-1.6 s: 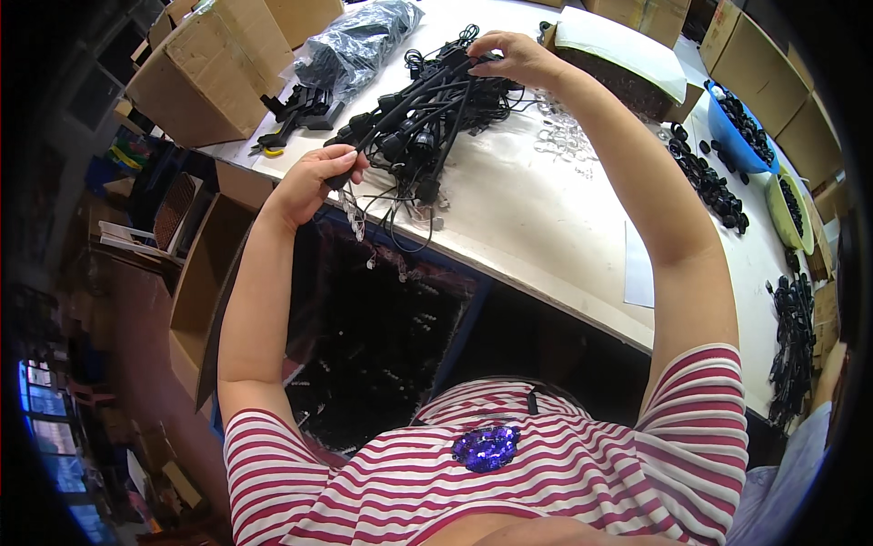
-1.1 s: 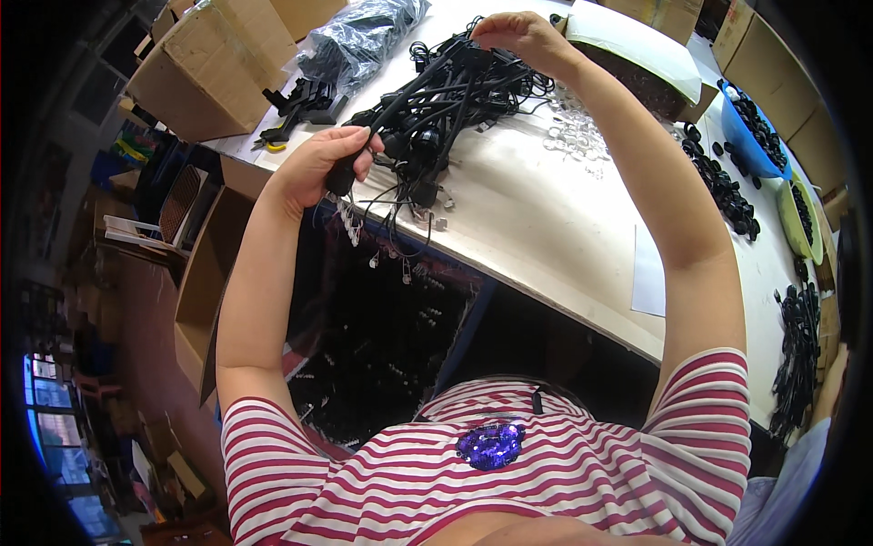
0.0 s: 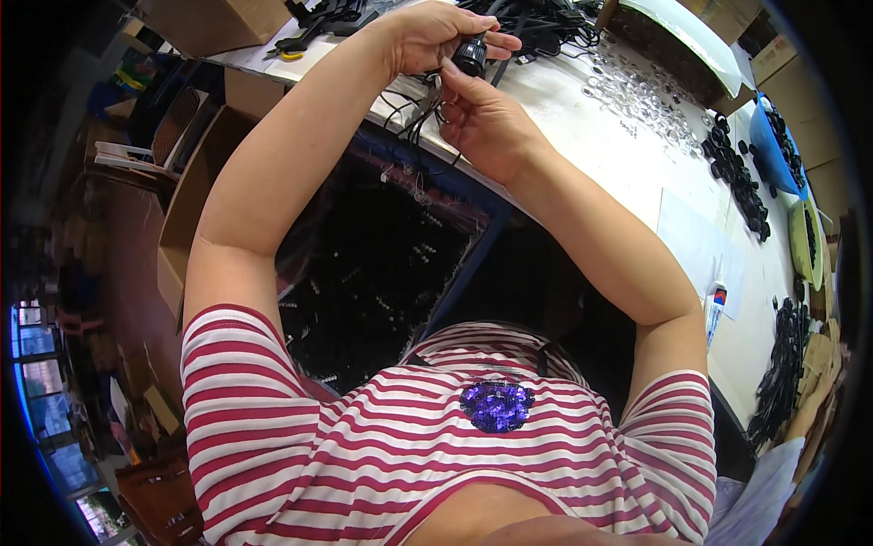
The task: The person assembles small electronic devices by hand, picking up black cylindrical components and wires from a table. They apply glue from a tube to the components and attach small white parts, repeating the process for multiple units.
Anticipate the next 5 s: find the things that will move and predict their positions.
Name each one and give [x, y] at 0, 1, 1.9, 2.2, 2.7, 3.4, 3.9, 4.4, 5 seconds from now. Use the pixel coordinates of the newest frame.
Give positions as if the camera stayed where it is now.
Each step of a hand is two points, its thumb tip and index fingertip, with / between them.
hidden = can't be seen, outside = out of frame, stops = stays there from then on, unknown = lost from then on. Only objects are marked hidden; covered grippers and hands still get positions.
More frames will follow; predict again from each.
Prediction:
black gooseneck lamp with cylindrical head: [475, 41] [470, 53] [488, 36] [489, 36] outside hidden hidden hidden hidden
strip of small white LED boards on wires: [439, 106] [427, 126] [406, 146] [407, 155] [432, 34] [438, 132] [436, 138] [411, 103] [399, 163]
left hand: [489, 20]/[502, 32] [486, 25]/[503, 37] [497, 33]/[505, 45] [498, 30]/[504, 42] outside [464, 29]/[461, 36] [397, 169]/[396, 162] [379, 155]/[390, 142] [371, 130]/[369, 127]
right hand: [448, 67]/[453, 82] [434, 98]/[441, 114] [430, 122]/[423, 137] [429, 126]/[422, 146] [445, 21]/[423, 34] [537, 90]/[518, 94] [486, 96]/[509, 88] [441, 94]/[452, 95] [483, 78]/[484, 72]

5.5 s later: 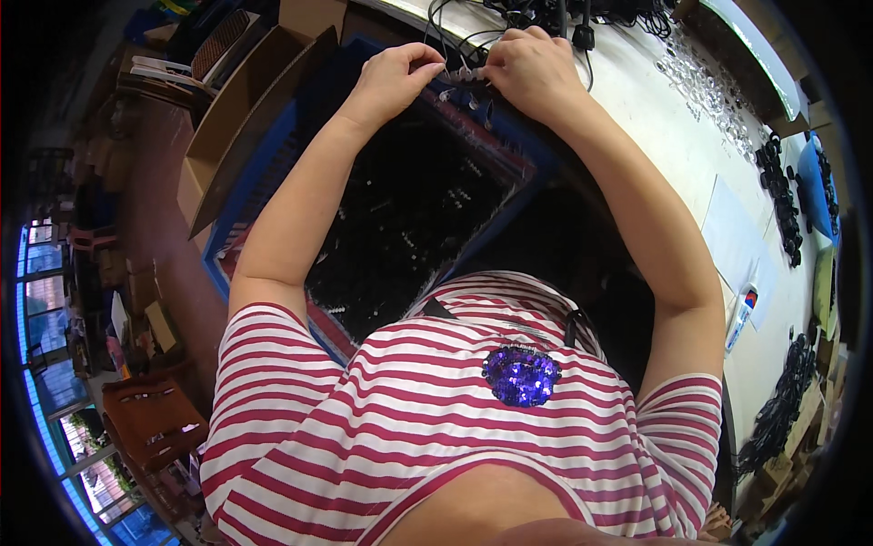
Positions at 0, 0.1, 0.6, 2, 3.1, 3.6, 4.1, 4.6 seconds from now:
strip of small white LED boards on wires: [464, 75] [467, 52] [487, 33] [499, 25] hidden hidden hidden [503, 44]
left hand: [438, 69]/[436, 61] [441, 66]/[440, 51] [462, 32]/[464, 32] [490, 25]/[492, 24] [497, 26]/[506, 27] unknown
right hand: [488, 68]/[498, 62] [493, 50]/[503, 46] [512, 36]/[515, 37] [518, 25]/[526, 27] [517, 22]/[516, 31] unknown

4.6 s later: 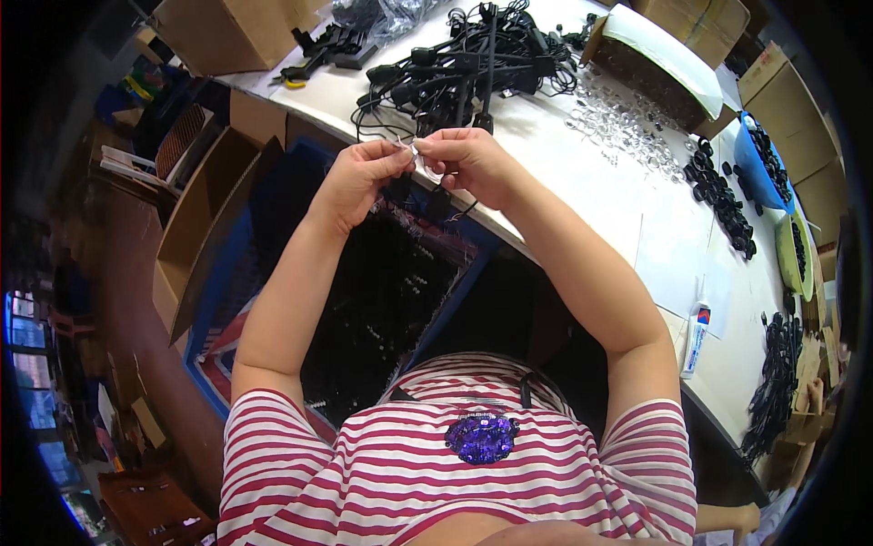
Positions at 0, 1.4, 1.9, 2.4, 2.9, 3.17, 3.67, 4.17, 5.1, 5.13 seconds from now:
black gooseneck lamp with cylindrical head: hidden hidden hidden hidden hidden [493, 65] [594, 67] hidden [497, 365] [500, 360]
black gooseneck lamp with cylindrical head: [488, 85] [540, 34] [465, 96] [468, 51] hidden hidden hidden hidden hidden hidden
black gooseneck lamp with cylindrical head: hidden [441, 80] [415, 7] outside [423, 22] [430, 51] [429, 34] [434, 48] hidden hidden
left hand: [406, 155]/[408, 154] [433, 131]/[424, 111] [409, 11]/[420, 9] outside [425, 43]/[417, 22] [444, 78]/[435, 63] [422, 54]/[430, 33] [432, 63]/[436, 36] [392, 311]/[473, 281] [405, 314]/[477, 285]
right hand: [421, 145]/[421, 152] [562, 67]/[553, 81] [489, 125]/[483, 140] [474, 53]/[454, 66] [481, 74]/[472, 72] [506, 58]/[487, 51] [652, 18]/[644, 24] unknown

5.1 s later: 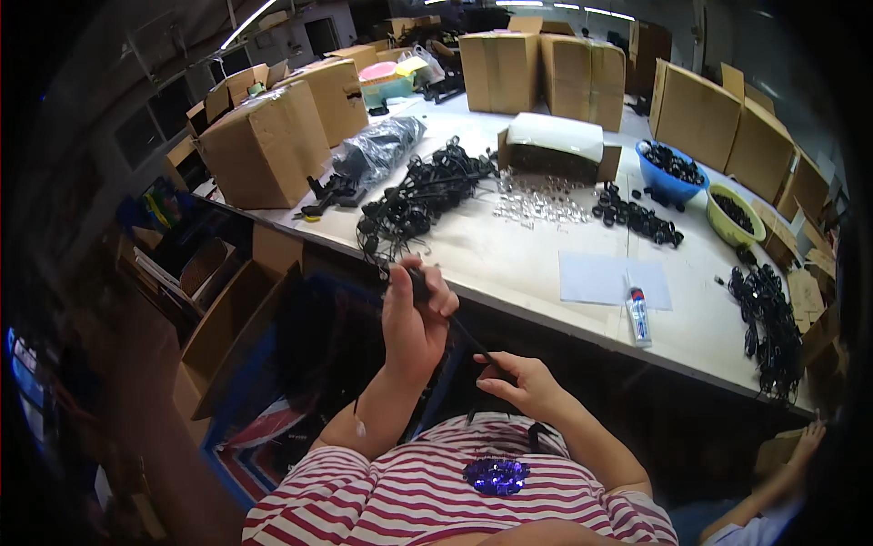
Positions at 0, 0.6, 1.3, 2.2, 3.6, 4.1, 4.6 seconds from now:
black gooseneck lamp with cylindrical head: [453, 324] [521, 335] [488, 309] [531, 361] [557, 382] [560, 380] [550, 371]
left hand: [388, 267]/[419, 258] [477, 267]/[510, 261] [461, 267]/[481, 252] [548, 368]/[548, 352] [523, 354]/[526, 350] [523, 364]/[522, 363] [527, 344]/[532, 346]
right hand: [485, 380]/[482, 359] [541, 396]/[542, 396] [543, 404]/[542, 401] [532, 353]/[533, 347] [540, 359]/[533, 366] [539, 361]/[539, 368] [546, 356]/[541, 349]

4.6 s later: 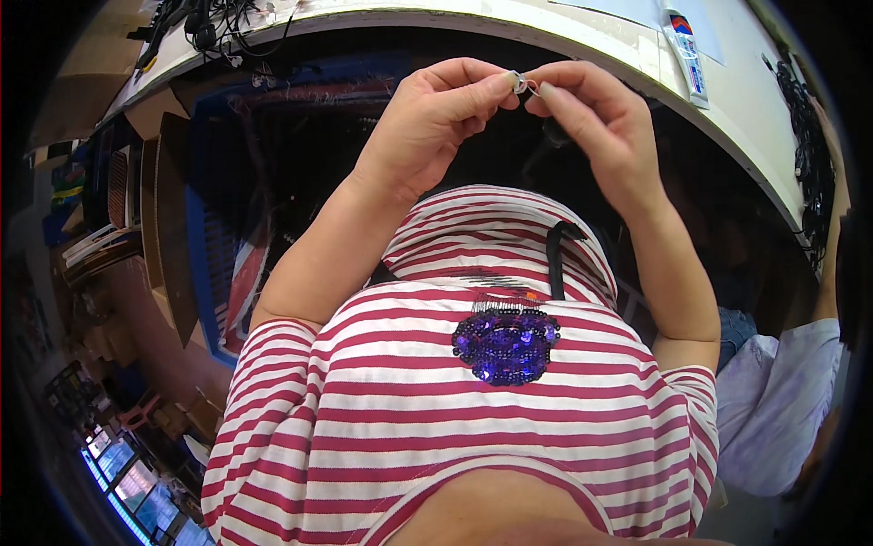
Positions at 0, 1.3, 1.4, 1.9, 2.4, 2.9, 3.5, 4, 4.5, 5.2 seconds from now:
white glue tube: [686, 57] [686, 57] [686, 57] [686, 57] [686, 57] [686, 57] [682, 45] [647, 60] [575, 140] [579, 171]
black gooseneck lamp with cylindrical head: [557, 131] [602, 121] [598, 121] [593, 130] [585, 152] [519, 119] [461, 58] [522, 51] [539, 90] [548, 110]
left hand: [500, 81]/[510, 83] [511, 94]/[519, 96] [511, 99]/[513, 99] [518, 102]/[520, 105] [519, 93]/[523, 102] [543, 149]/[540, 93] [515, 69]/[506, 71] [572, 83]/[561, 65] [584, 123]/[580, 103] [596, 144]/[584, 128]
right hand: [546, 103]/[531, 88] [555, 111]/[553, 94] [552, 114]/[550, 97] [553, 115]/[552, 102] [546, 109]/[541, 98] [535, 80]/[536, 73] [678, 74]/[687, 48] [651, 29]/[660, 42] [586, 107]/[595, 117] [584, 132]/[593, 139]

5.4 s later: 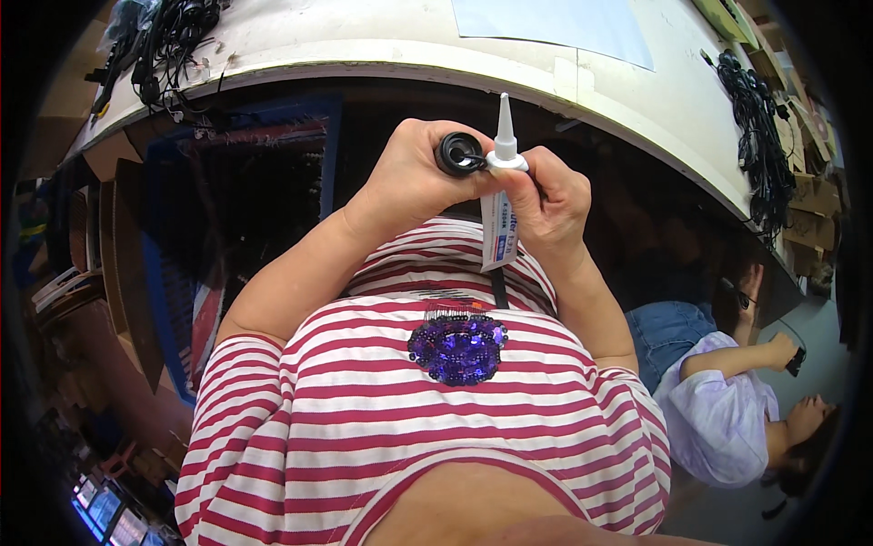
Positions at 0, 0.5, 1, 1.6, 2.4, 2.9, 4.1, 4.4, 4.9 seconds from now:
white glue tube: [499, 205] [494, 204] [557, 112] [566, 117] [532, 99] [531, 133] [504, 173] [504, 193] [504, 203]
black gooseneck lamp with cylindrical head: [460, 154] [453, 152] [460, 132] [466, 123] [446, 120] [448, 147] [449, 131] [452, 143] [453, 150]
left hand: [508, 183]/[498, 166] [499, 184]/[491, 166] [511, 164]/[510, 136] [519, 159]/[526, 109] [497, 143]/[495, 124] [502, 168]/[497, 156] [503, 155]/[504, 136] [507, 168]/[502, 154] [509, 177]/[500, 163]
right hand: [495, 170]/[507, 178] [489, 168]/[504, 180] [582, 90]/[572, 93] [532, 138]/[533, 124] [521, 131]/[523, 122] [520, 138]/[512, 134] [504, 144]/[516, 150] [503, 156]/[511, 164] [505, 163]/[509, 174]

